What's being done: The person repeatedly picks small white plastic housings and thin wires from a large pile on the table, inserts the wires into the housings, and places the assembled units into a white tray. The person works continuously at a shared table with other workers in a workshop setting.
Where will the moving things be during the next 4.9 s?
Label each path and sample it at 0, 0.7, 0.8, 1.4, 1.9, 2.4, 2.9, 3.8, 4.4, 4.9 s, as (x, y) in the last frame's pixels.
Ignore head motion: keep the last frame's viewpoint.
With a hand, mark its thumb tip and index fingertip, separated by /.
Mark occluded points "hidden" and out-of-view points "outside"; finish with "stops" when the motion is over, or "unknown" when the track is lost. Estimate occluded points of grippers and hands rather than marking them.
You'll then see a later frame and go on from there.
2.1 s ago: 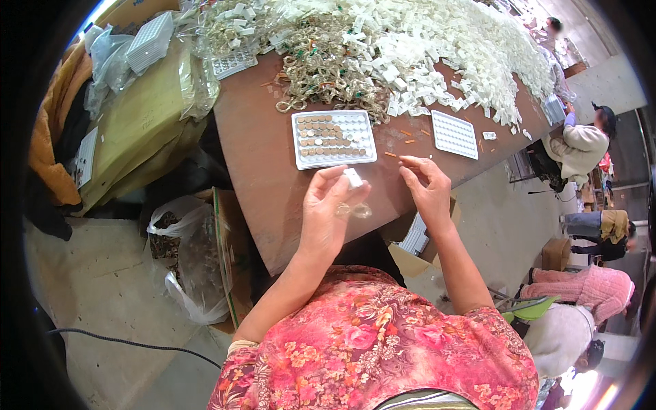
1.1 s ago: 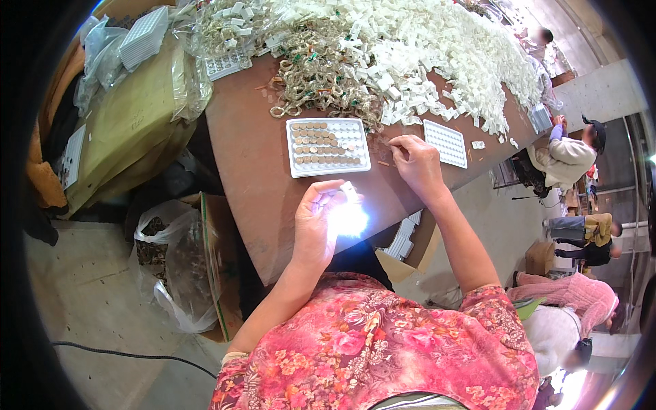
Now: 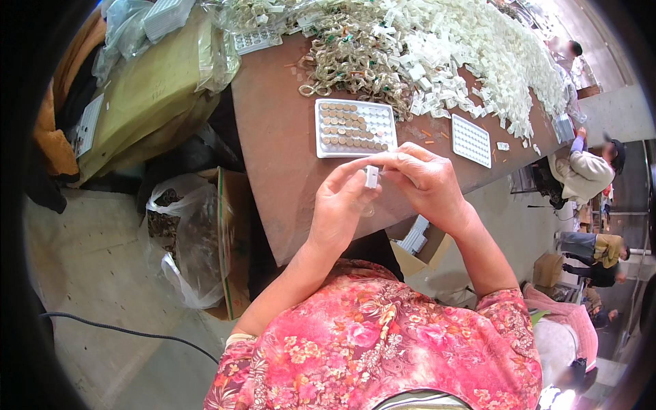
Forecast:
white plastic housing with LED wire attached: (371, 177) (374, 179) (374, 179) (383, 212) hidden hidden hidden hidden hidden hidden
small white hinged plastic housing: hidden hidden hidden hidden hidden hidden (284, 45) (339, 150) (378, 177) (348, 163)
coiled thin LED wire bundle: hidden hidden hidden hidden hidden hidden hidden (444, 101) (408, 159) (384, 187)
left hand: (357, 174)/(366, 159) (360, 172)/(370, 163) (359, 172)/(371, 163) (375, 200)/(383, 190) (288, 46)/(285, 34) (286, 33)/(286, 35) (275, 52)/(270, 53) (326, 149)/(333, 132) (402, 184)/(403, 161) (386, 175)/(388, 161)
right hand: (393, 175)/(377, 160) (390, 175)/(391, 167) (388, 175)/(391, 171) (407, 173)/(410, 169) (416, 196)/(415, 196) (413, 208)/(414, 204) (436, 137)/(438, 131) (452, 90)/(443, 84) (405, 173)/(402, 155) (405, 168)/(390, 170)

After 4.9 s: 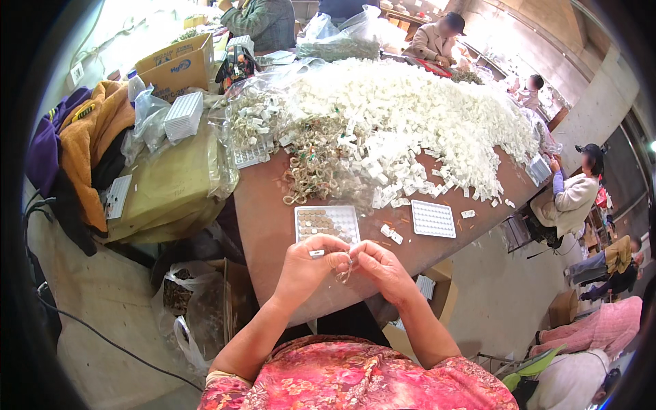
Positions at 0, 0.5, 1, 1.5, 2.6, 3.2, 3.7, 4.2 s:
coiled thin LED wire bundle: (345, 269) (369, 270) (345, 278) (349, 279) (349, 281) (360, 285) (359, 283) (353, 281)
left hand: (345, 259)/(346, 249) (334, 249)/(331, 242) (340, 252)/(337, 244) (341, 252)/(342, 244) (341, 252)/(338, 247) (329, 254)/(333, 238) (325, 252)/(326, 239) (327, 251)/(331, 238)
right hand: (359, 252)/(351, 256) (353, 270)/(355, 267) (350, 260)/(347, 262) (353, 266)/(351, 265) (358, 265)/(361, 259) (361, 253)/(360, 250) (355, 252)/(353, 252) (348, 252)/(343, 251)

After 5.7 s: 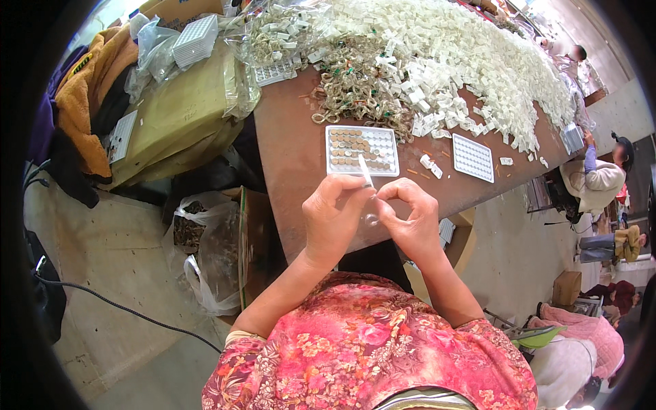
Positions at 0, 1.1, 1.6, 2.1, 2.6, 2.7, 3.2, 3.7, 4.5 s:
small white hinged plastic housing: (366, 174) (338, 169) (342, 167) (349, 166) (357, 168) (355, 168) (351, 168) (354, 168) (357, 170)
coiled thin LED wire bundle: (372, 218) (348, 218) (356, 213) (356, 210) (356, 213) (355, 213) (356, 214) stops
left hand: (369, 189)/(358, 182) (328, 174)/(333, 174) (336, 174)/(336, 168) (343, 177)/(344, 170) (348, 177)/(351, 170) (348, 177)/(352, 171) (344, 176)/(348, 171) (345, 176)/(347, 172) (349, 179)/(352, 176)
right hand: (381, 200)/(382, 198) (388, 154)/(388, 148) (382, 151)/(379, 145) (360, 174)/(357, 167) (367, 182)/(362, 175) (368, 181)/(361, 173) (370, 177)/(365, 166) (392, 166)/(391, 160) (365, 180)/(363, 173)

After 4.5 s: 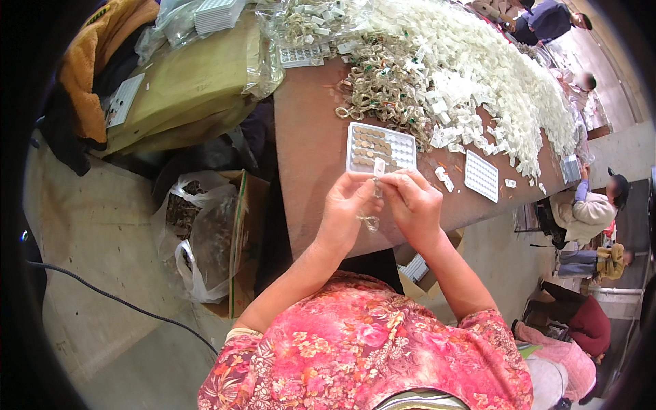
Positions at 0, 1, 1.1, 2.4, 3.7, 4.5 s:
small white hinged plastic housing: (378, 173) (390, 194) (388, 193) (386, 194) (390, 194) (392, 194)
coiled thin LED wire bundle: (370, 221) (379, 231) (380, 232) (380, 221) stops
thin orange strip: hidden hidden hidden (425, 181) (404, 191) hidden
left hand: (369, 180)/(371, 178) (378, 185)/(390, 178) (376, 184)/(390, 178) (375, 190)/(378, 180) (379, 187)/(386, 180) (382, 186)/(391, 182)
right hand: (384, 184)/(384, 177) (392, 189)/(396, 176) (391, 192)/(395, 179) (429, 181)/(432, 174) (410, 185)/(411, 176) (406, 188)/(402, 176)

